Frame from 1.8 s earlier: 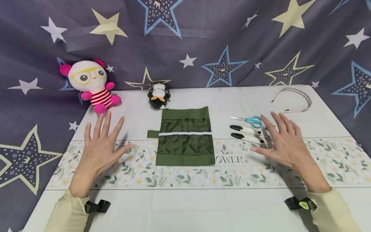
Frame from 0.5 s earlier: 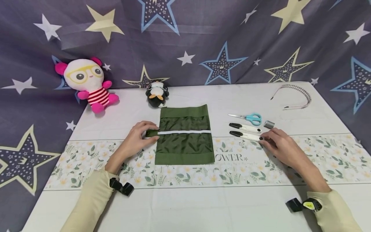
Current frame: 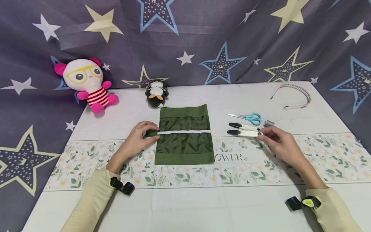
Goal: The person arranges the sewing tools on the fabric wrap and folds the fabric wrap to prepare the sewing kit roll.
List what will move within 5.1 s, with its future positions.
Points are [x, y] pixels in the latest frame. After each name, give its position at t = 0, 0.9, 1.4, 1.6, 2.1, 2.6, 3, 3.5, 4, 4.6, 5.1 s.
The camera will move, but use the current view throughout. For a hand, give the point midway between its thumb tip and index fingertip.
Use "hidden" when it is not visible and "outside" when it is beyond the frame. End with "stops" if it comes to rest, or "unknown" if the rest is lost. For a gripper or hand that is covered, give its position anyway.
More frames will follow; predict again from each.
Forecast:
white thread snips with black cap: [244, 133] [237, 125] [229, 120] [224, 120] [211, 117] [201, 116] [196, 116] [191, 115] [189, 116] [186, 119] [185, 122]
right hand: [255, 135] [245, 120] [238, 115] [232, 113] [217, 109] [206, 107] [200, 105] [192, 104] [188, 104] [184, 107] [182, 108]

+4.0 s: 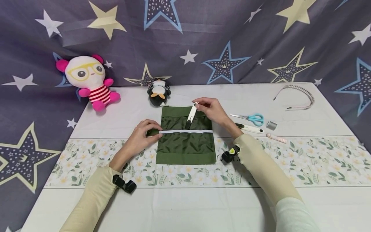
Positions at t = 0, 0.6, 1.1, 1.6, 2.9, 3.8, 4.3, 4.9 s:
white thread snips with black cap: [191, 116] [188, 118] [187, 121] [186, 124] [184, 134] [184, 137] stops
right hand: [191, 104] [187, 106] [185, 108] [183, 111] [180, 119] [180, 124] stops

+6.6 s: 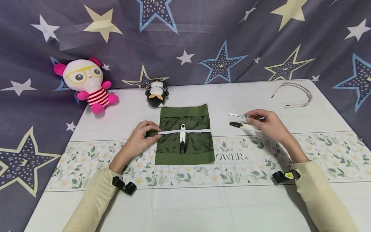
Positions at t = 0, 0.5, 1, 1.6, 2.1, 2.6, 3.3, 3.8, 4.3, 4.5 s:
white thread snips with black cap: [245, 127] [245, 127] [245, 127] [245, 127] [246, 127] [245, 126] [245, 123] [244, 121] [242, 118] [242, 118]
right hand: [242, 117] [254, 123] [257, 128] [255, 130] [255, 129] [255, 129] [255, 122] [253, 118] [252, 113] [250, 111]

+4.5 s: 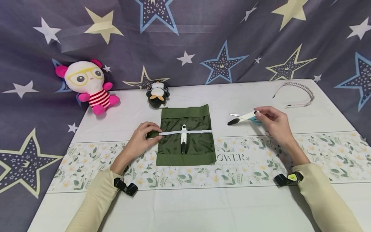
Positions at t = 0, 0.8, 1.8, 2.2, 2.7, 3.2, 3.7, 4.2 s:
white thread snips with black cap: [243, 118] [236, 115] [212, 111] [201, 113] [191, 115] [186, 116] [183, 116] [180, 117]
right hand: [251, 112] [243, 107] [217, 102] [206, 103] [195, 104] [187, 104] [183, 104] [179, 105]

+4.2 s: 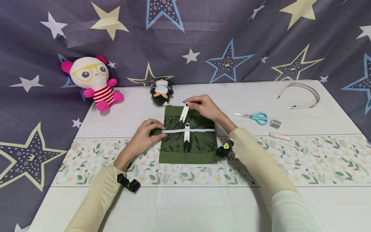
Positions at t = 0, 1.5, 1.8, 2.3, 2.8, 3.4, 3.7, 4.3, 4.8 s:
white thread snips with black cap: [184, 115] [180, 120] [179, 123] [179, 126] [179, 128] [178, 130] [178, 131] [178, 134] [179, 136]
right hand: [183, 103] [178, 107] [177, 110] [176, 112] [175, 115] [175, 117] [175, 118] [174, 120] [175, 123]

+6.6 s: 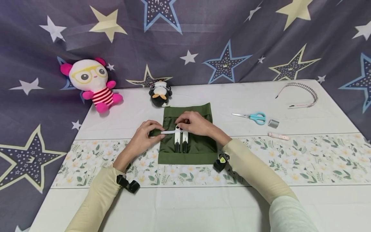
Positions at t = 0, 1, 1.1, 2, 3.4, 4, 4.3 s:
right hand: [174, 124] [207, 111] [212, 110] [253, 110] [258, 114] [259, 112] [259, 109]

